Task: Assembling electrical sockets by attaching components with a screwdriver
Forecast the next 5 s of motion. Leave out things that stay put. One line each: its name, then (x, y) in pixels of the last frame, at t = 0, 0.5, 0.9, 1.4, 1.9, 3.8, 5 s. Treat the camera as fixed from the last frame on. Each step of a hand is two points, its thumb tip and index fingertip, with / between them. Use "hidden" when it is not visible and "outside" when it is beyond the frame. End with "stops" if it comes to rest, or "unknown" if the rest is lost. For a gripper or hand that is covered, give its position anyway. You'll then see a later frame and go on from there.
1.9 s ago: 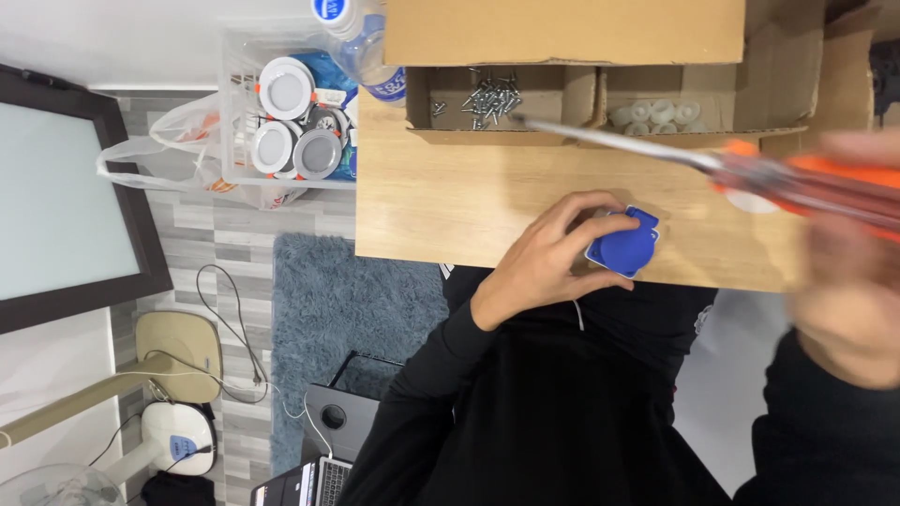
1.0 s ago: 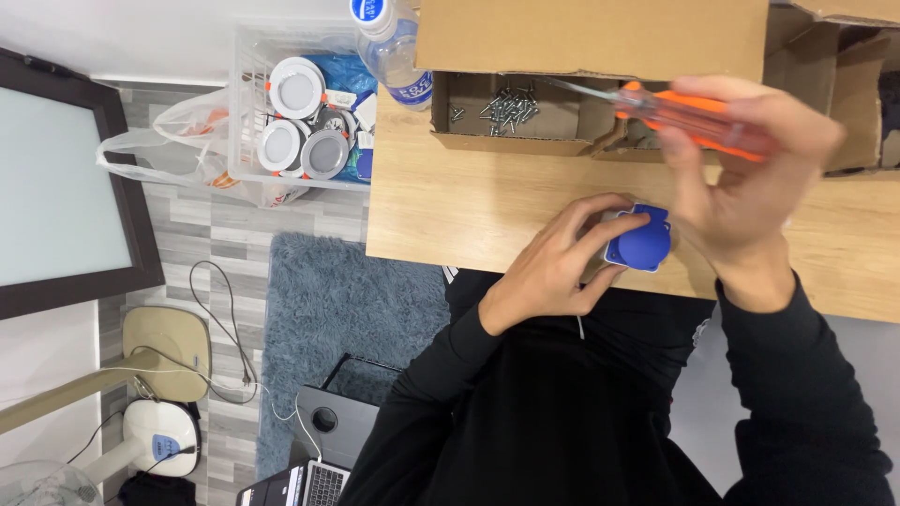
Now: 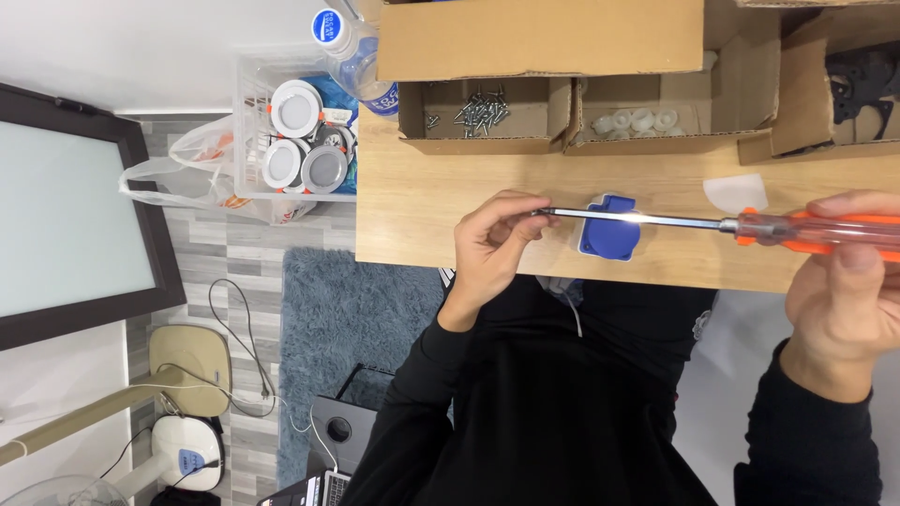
orange-handled screwdriver: (759, 229) (769, 240) (801, 261) (804, 274) (744, 278) stops
blue-lidded electrical socket: (610, 228) (610, 228) (596, 229) (595, 237) stops
small silver screw: (537, 212) (553, 228) (586, 269) (621, 260) (627, 255) stops
left hand: (545, 223)/(547, 202) (554, 238)/(555, 218) (597, 292)/(596, 238) (581, 272)/(602, 214) (586, 278)/(603, 206) stops
right hand: (849, 238)/(835, 205) (865, 255)/(849, 216) outside/(879, 215) outside/(896, 220) (776, 309)/(804, 242) (804, 241)/(779, 226) (786, 303)/(771, 221)

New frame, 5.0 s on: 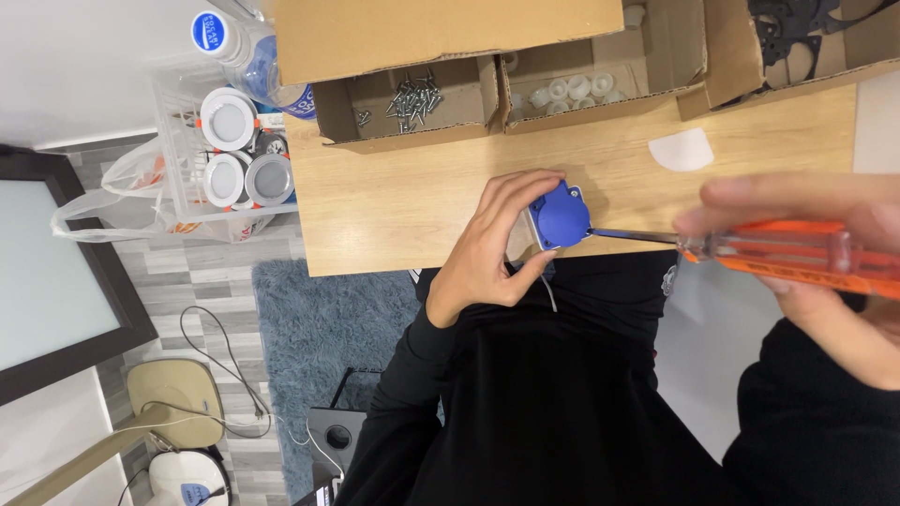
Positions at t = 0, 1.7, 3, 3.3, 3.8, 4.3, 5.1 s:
orange-handled screwdriver: (703, 245) (689, 231) (674, 243) (672, 243) (663, 224) (739, 189) (536, 68)
small silver screw: (589, 232) (590, 228) (590, 231) (590, 230) (597, 223) (593, 201) hidden
left hand: (552, 256)/(557, 181) (555, 255)/(559, 183) (553, 255)/(558, 182) (553, 254)/(557, 182) (571, 263)/(545, 191) (585, 256)/(560, 188) (571, 234)/(558, 183)
right hand: (754, 261)/(728, 177) (738, 269)/(775, 178) (693, 287)/(731, 233) (746, 261)/(741, 227) (675, 257)/(719, 193) (776, 210)/(760, 189) (582, 90)/(620, 46)

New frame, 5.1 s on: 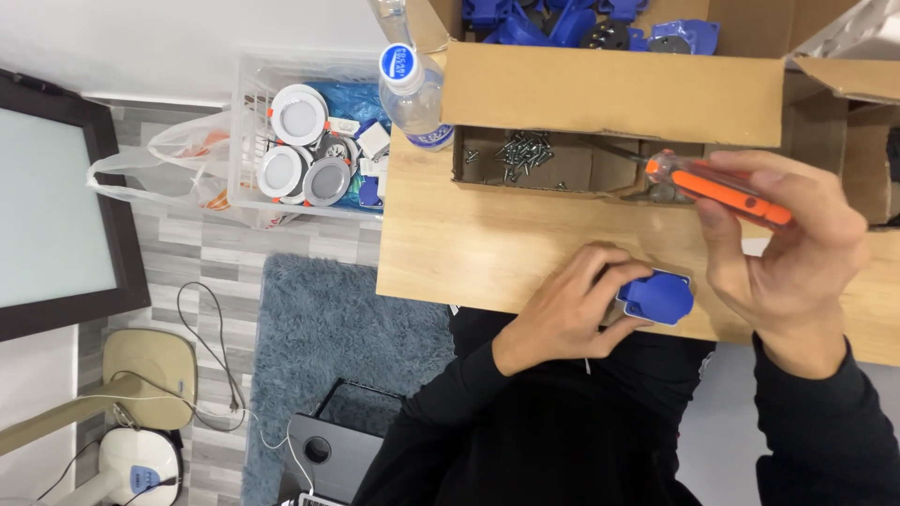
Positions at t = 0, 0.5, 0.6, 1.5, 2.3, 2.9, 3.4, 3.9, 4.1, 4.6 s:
orange-handled screwdriver: (667, 169) (653, 169) (660, 172) (796, 271) (826, 313) (864, 357) (841, 372) (829, 348) (841, 375) (815, 351)
blue-lidded electrical socket: (657, 297) (653, 296) (652, 296) (643, 310) (643, 310) (639, 301) (632, 306) (634, 309) stops
small silver screw: hidden hidden hidden (574, 209) (599, 287) (681, 344) (721, 381) (718, 367) (742, 389) (723, 368)
left hand: (643, 315)/(645, 267) (644, 317)/(642, 266) (643, 317)/(640, 266) (566, 260)/(563, 211) (605, 302)/(615, 287) (612, 330)/(670, 298) (625, 345)/(662, 284) (639, 354)/(662, 289) stops
right hand: (701, 197)/(765, 177) (683, 195)/(741, 168) (691, 195)/(754, 173) (885, 309)/outside outside outside (879, 366)/outside (784, 306)/outside (803, 371)/outside (787, 339)/outside

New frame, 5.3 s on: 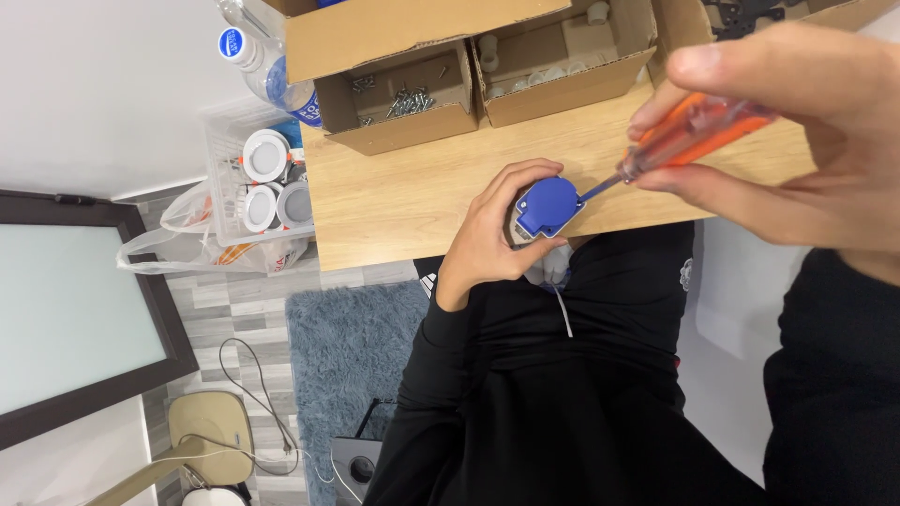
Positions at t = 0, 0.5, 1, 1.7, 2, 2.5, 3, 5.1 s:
orange-handled screwdriver: (638, 163) (638, 164) (624, 179) (627, 172) (619, 170) (623, 180) (624, 178) (688, 98)
right hand: (660, 187)/(681, 60) (563, 182)/(665, 70) (661, 195)/(631, 130) (672, 181)/(639, 91) (626, 188)/(643, 88) (587, 213)/(617, 118) (608, 203)/(618, 129) (779, 97)/(748, 61)

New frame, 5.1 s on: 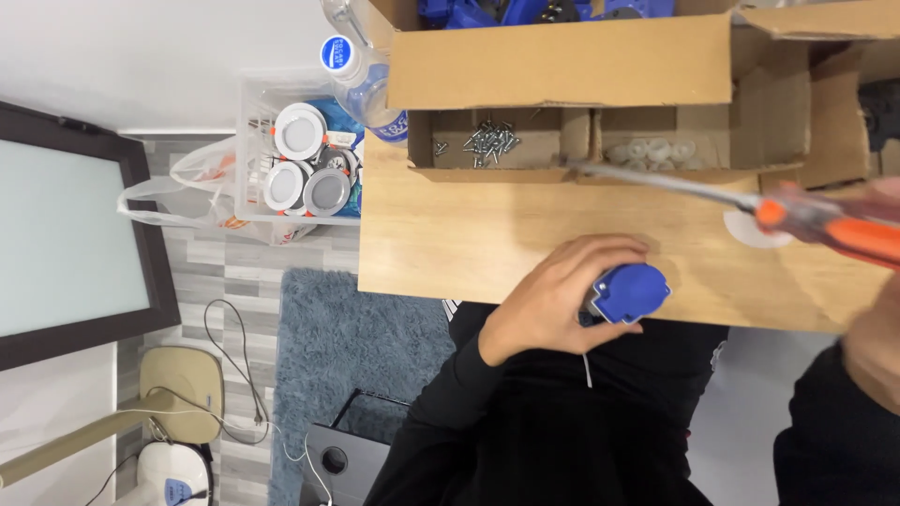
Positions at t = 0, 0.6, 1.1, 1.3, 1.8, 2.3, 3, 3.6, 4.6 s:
orange-handled screwdriver: (785, 215) (624, 142) (790, 234) (807, 308) (781, 361) (778, 373) (755, 391) (835, 388) (803, 332)
small silver screw: hidden hidden (618, 261) (618, 261) (618, 261) (618, 261) (618, 261) hidden (588, 282)
small silver screw: hidden hidden (660, 276) (660, 276) (660, 276) (660, 276) (660, 276) (645, 274) (625, 264)
small silver screw: hidden hidden (557, 165) (561, 232) (563, 299) (566, 333) (599, 405) (682, 385) (692, 354)
left hand: (639, 330)/(641, 254) (642, 325)/(633, 250) (583, 285)/(575, 232) (560, 279)/(548, 232) (560, 304)/(557, 285) (561, 335)/(561, 326) (598, 407)/(602, 392) (590, 328)/(625, 293) (621, 327)/(625, 256)
right hand: (890, 252)/(860, 198) (632, 179)/(700, 161) outside/(869, 216) outside (899, 418)/outside (888, 416)/outside (801, 401)/outside (893, 397)/outside (829, 318)/outside

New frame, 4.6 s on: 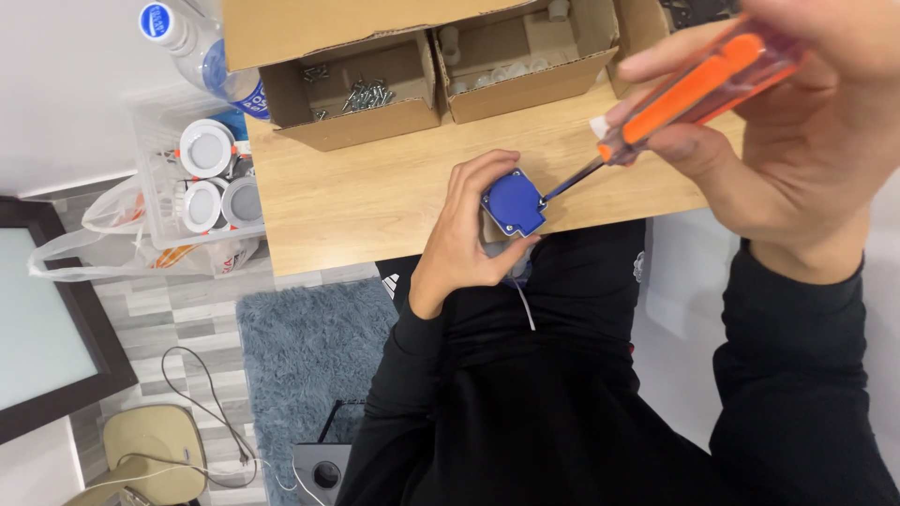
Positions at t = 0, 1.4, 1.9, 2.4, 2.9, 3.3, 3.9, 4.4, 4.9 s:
orange-handled screwdriver: (619, 146) (594, 158) (594, 166) (591, 162) (594, 167) (596, 176) (599, 166) (594, 192) (589, 168)
right hand: (649, 135)/(761, 10) (590, 175)/(629, 16) (518, 199)/(605, 57) (601, 172)/(621, 37) (516, 171)/(613, 54) (652, 176)/(631, 65) (530, 180)/(588, 67) (647, 202)/(625, 117) (531, 173)/(595, 71)

